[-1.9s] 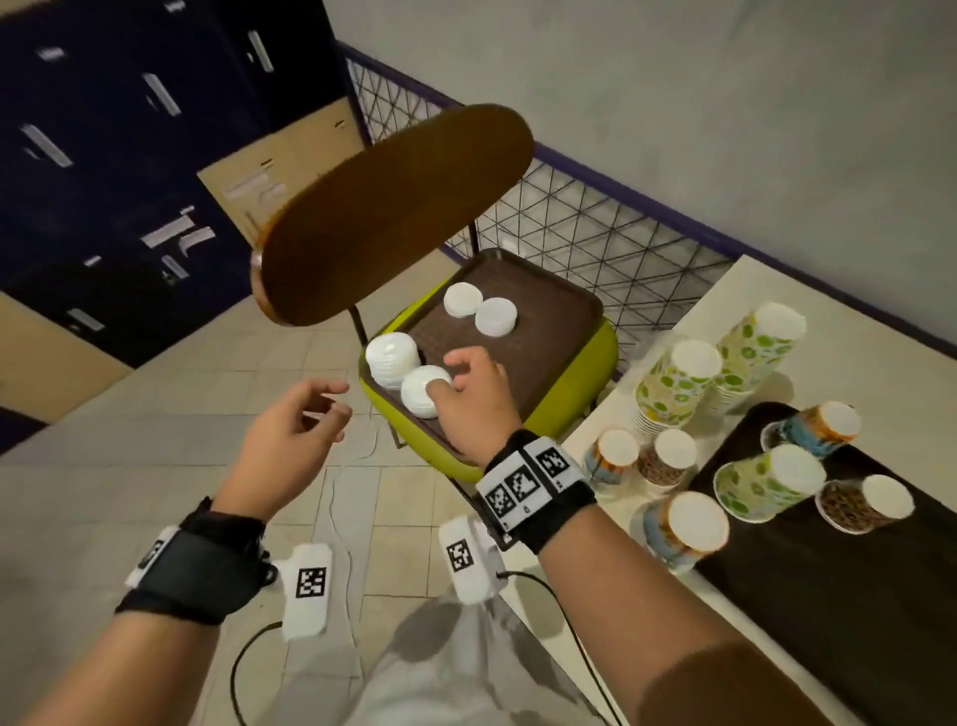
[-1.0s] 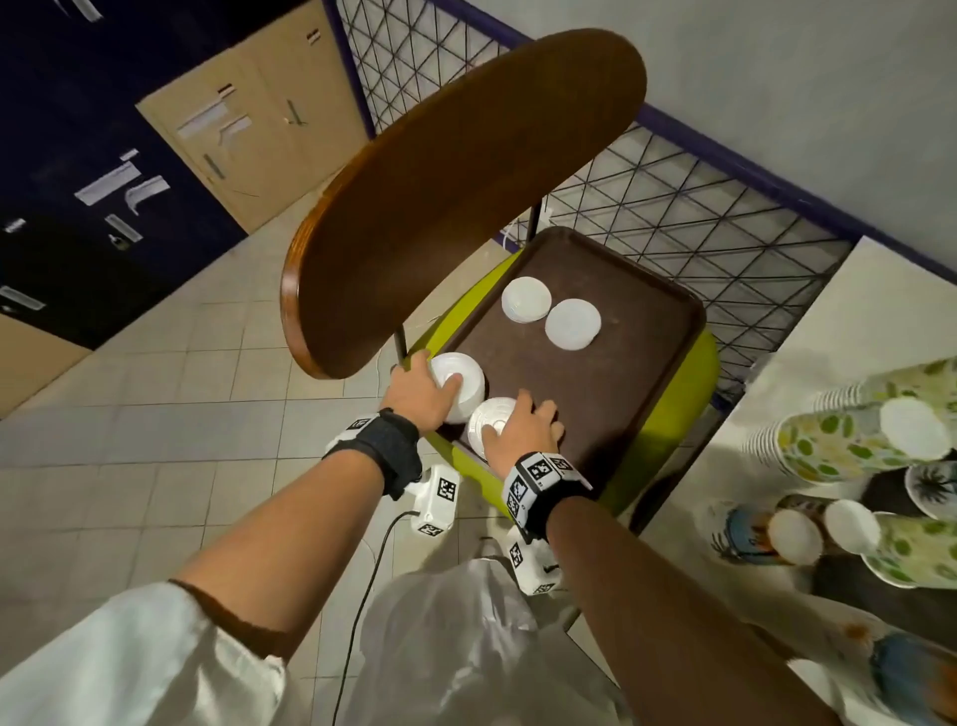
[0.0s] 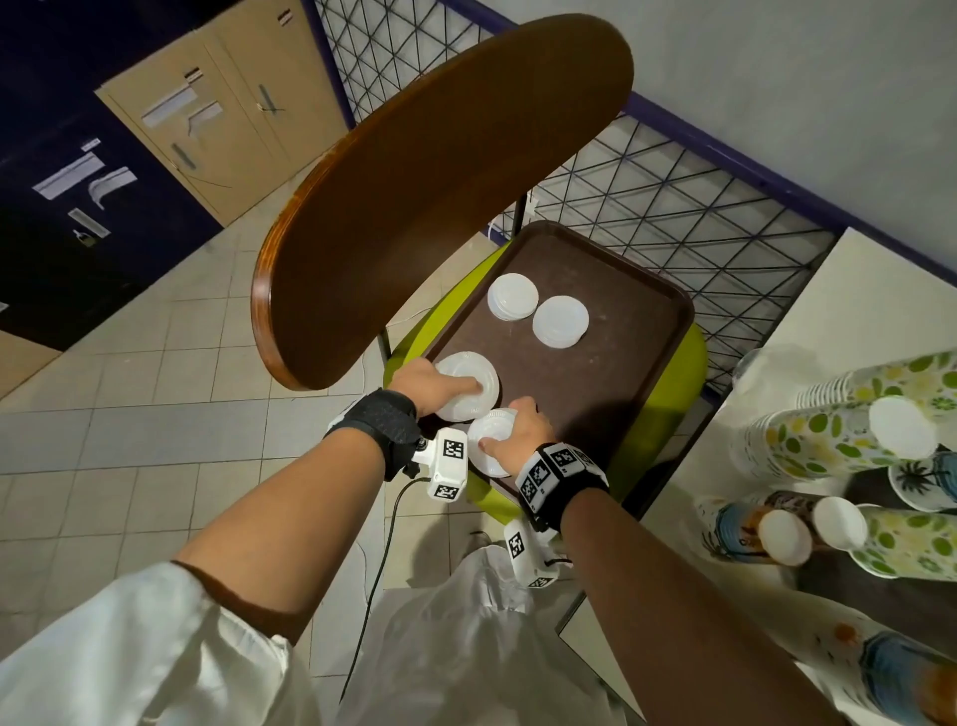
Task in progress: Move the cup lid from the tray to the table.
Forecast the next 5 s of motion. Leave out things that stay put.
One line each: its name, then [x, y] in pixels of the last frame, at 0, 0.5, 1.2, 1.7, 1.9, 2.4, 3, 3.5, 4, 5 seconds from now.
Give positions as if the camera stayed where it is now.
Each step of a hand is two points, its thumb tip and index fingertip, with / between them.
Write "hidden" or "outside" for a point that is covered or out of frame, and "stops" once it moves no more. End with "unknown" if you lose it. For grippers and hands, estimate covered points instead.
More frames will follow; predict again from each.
large white lid stack: [467, 385] [458, 370] outside outside outside outside outside outside outside outside
large translucent lid stack: [495, 442] [534, 407] outside outside outside outside outside outside outside hidden
left hand: [486, 381]/[437, 377] [475, 360]/[437, 348] [901, 713]/[854, 596] outside outside outside outside outside outside outside
right hand: [480, 443]/[511, 411] [537, 399]/[570, 382] outside outside outside outside outside outside outside outside

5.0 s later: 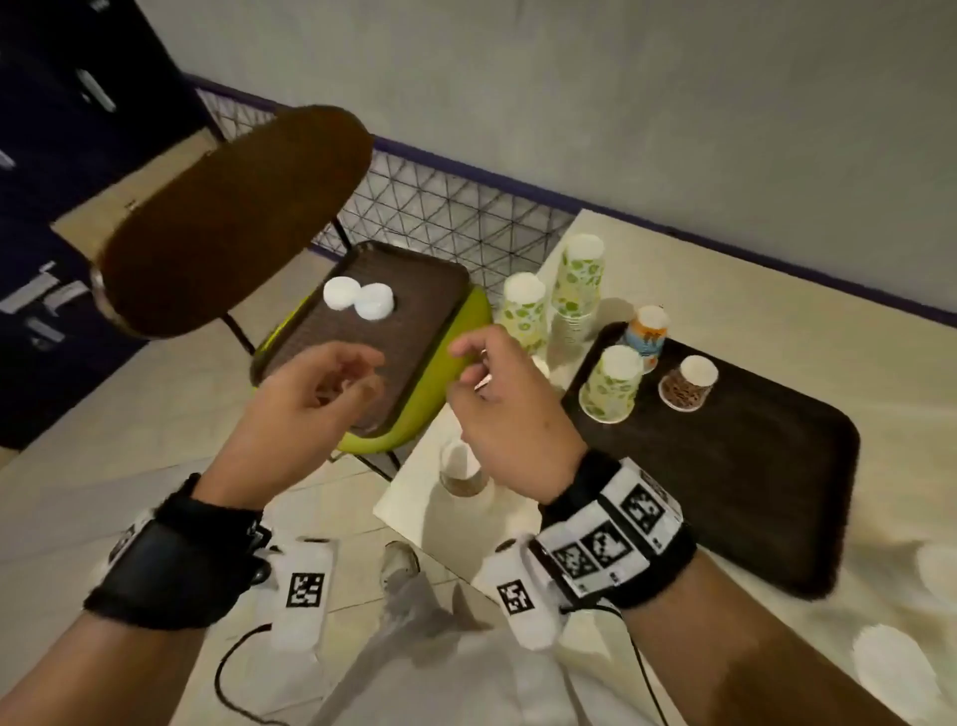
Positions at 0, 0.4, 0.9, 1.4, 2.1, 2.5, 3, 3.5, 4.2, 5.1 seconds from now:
small white lid stack: [341, 292] [341, 292] [341, 292] [343, 296] [334, 311] [311, 301] [248, 286] [436, 394] [763, 596] [782, 649]
small translucent lid stack: [374, 301] [374, 301] [374, 301] [368, 300] [371, 311] [358, 297] [303, 275] [540, 423] outside outside
left hand: [376, 380]/[385, 362] [265, 293]/[257, 275] [332, 307]/[323, 268] [341, 309]/[337, 286] [346, 322]/[330, 302] [324, 309]/[307, 290] [264, 307]/[246, 263] [454, 446]/[460, 363] [752, 650]/[819, 571] [798, 697]/[803, 626]
right hand: [455, 384]/[449, 354] [297, 294]/[315, 271] [343, 307]/[371, 269] [357, 320]/[363, 283] [356, 330]/[366, 304] [339, 310]/[359, 287] [284, 300]/[306, 260] [509, 449]/[536, 380] [803, 713]/[899, 692] outside/[811, 692]

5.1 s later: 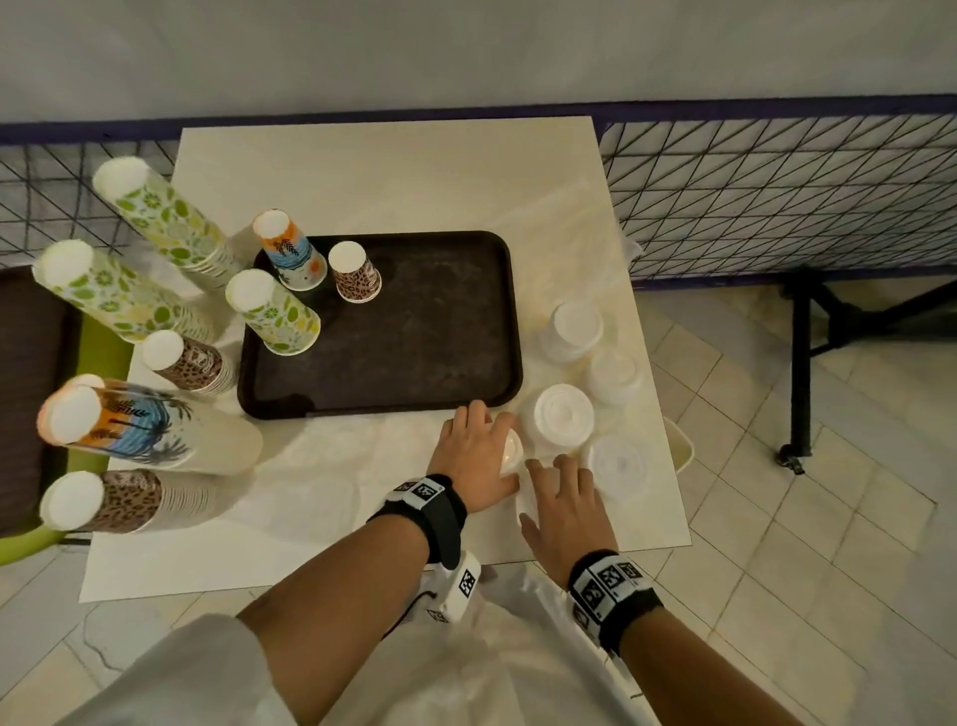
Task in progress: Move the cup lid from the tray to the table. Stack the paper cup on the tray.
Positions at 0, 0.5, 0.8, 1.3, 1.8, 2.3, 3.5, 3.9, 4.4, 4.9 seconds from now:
tall palm-print cup stack: [147, 428] [147, 428] [147, 428] [147, 428] [147, 428] [161, 421] [177, 418] [170, 414] [160, 413] [176, 415]
short palm-print cup stack: [78, 394] [78, 394] [78, 394] [78, 394] [78, 394] [78, 394] [120, 406] [114, 392] [93, 397] [92, 410]
left hand: [521, 480]/[511, 425] [523, 480]/[510, 420] [504, 482]/[500, 416] [352, 485]/[340, 448] [79, 528]/outside [124, 512]/[78, 472] [153, 434]/[123, 384] [145, 423]/[115, 384] [125, 428]/[108, 390] [122, 439]/[110, 403]
right hand: [518, 525]/[532, 468] [522, 524]/[530, 464] [517, 512]/[526, 444] [410, 455]/[407, 410] [180, 468]/[175, 379] [151, 465]/[160, 390] [162, 473]/[169, 392] [141, 468]/[171, 390] [150, 471]/[151, 390] [161, 469]/[168, 396]

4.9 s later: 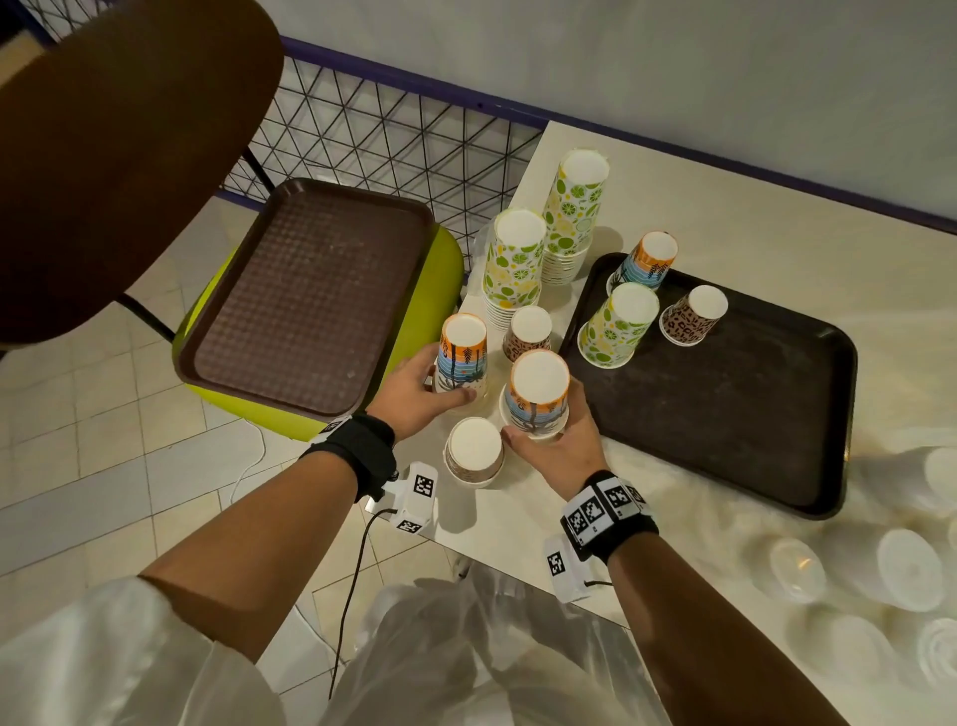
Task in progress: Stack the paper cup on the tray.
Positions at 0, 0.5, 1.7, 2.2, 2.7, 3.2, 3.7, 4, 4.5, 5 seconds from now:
tall palm-print cup stack: [535, 395] [571, 395] [611, 407] [774, 347] [788, 180] [676, 200] [654, 228] [642, 266] stops
short palm-print cup stack: [462, 356] [453, 349] [540, 310] [676, 357] [664, 325] [647, 299] [647, 291] [668, 276] [732, 276] hidden
left hand: [473, 392]/[459, 351] [467, 388]/[452, 345] [559, 358]/[524, 288] [692, 401]/[657, 337] [683, 360]/[654, 313] [667, 334]/[639, 286] [667, 327]/[637, 279] [687, 320]/[663, 267] [742, 345]/[723, 261] unknown
right hand: [502, 437]/[540, 376] [523, 435]/[562, 382] [595, 459]/[619, 399] [758, 393]/[781, 339] [771, 211]/[797, 169] [662, 226]/[699, 185] [651, 250]/[697, 205] [789, 209]/[828, 171] [709, 313]/[717, 255] unknown

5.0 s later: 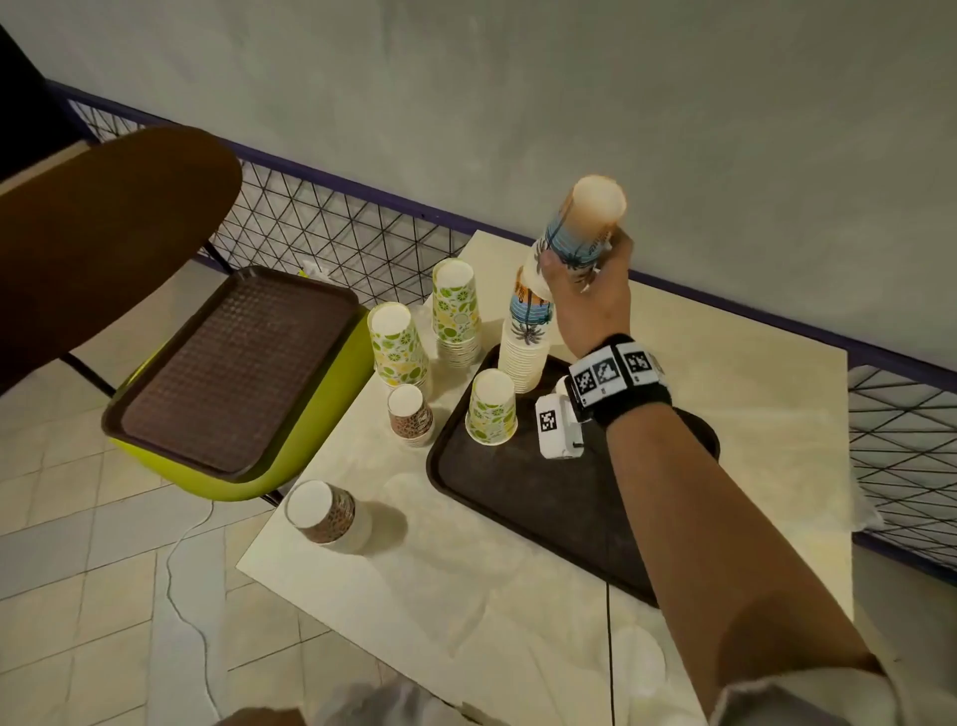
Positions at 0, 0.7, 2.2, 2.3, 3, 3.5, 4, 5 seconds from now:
tall leopard-print cup stack: [327, 516] [327, 516] hidden hidden [521, 473] [528, 475] [528, 481] [586, 364]
short leopard-print cup stack: [411, 415] [411, 415] [411, 415] [411, 415] [405, 413] [409, 419] [418, 429] [439, 409]

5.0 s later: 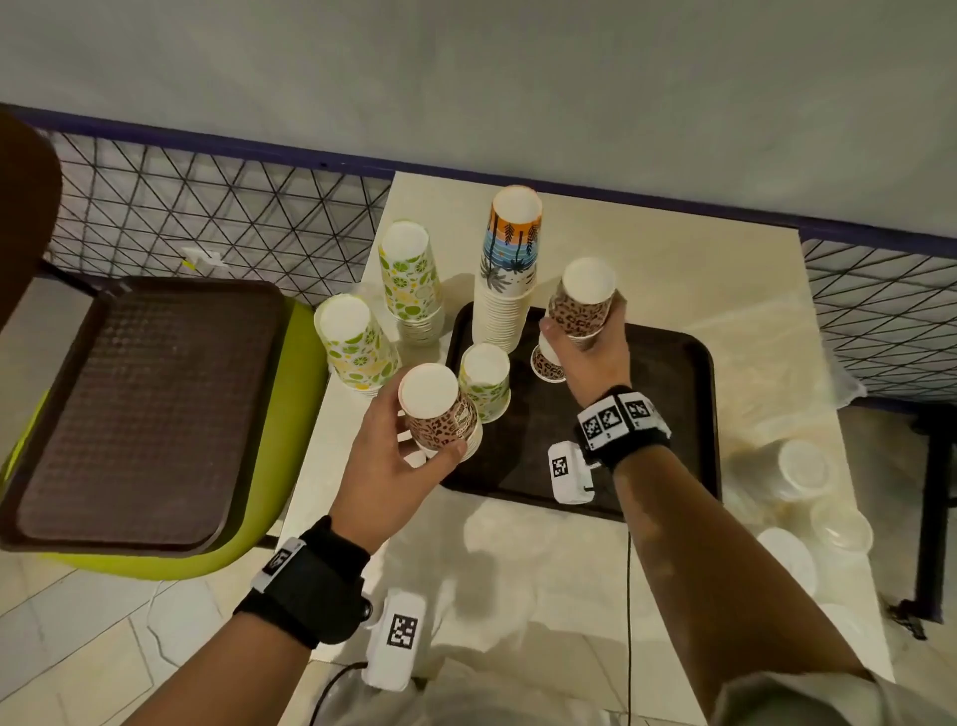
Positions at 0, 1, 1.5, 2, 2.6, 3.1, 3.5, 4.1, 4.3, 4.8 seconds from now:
tall leopard-print cup stack: [576, 311] [556, 340] stops
short leopard-print cup stack: [437, 412] [507, 390] hidden hidden [573, 296] stops
green citrus-print cup stack: [356, 344] [356, 344] [356, 344] [356, 344] hidden hidden hidden hidden [550, 367] [580, 378]
left hand: [458, 446]/[421, 372] [512, 439]/[488, 332] unknown
right hand: [543, 324]/[596, 287] [487, 423]/[518, 349] unknown

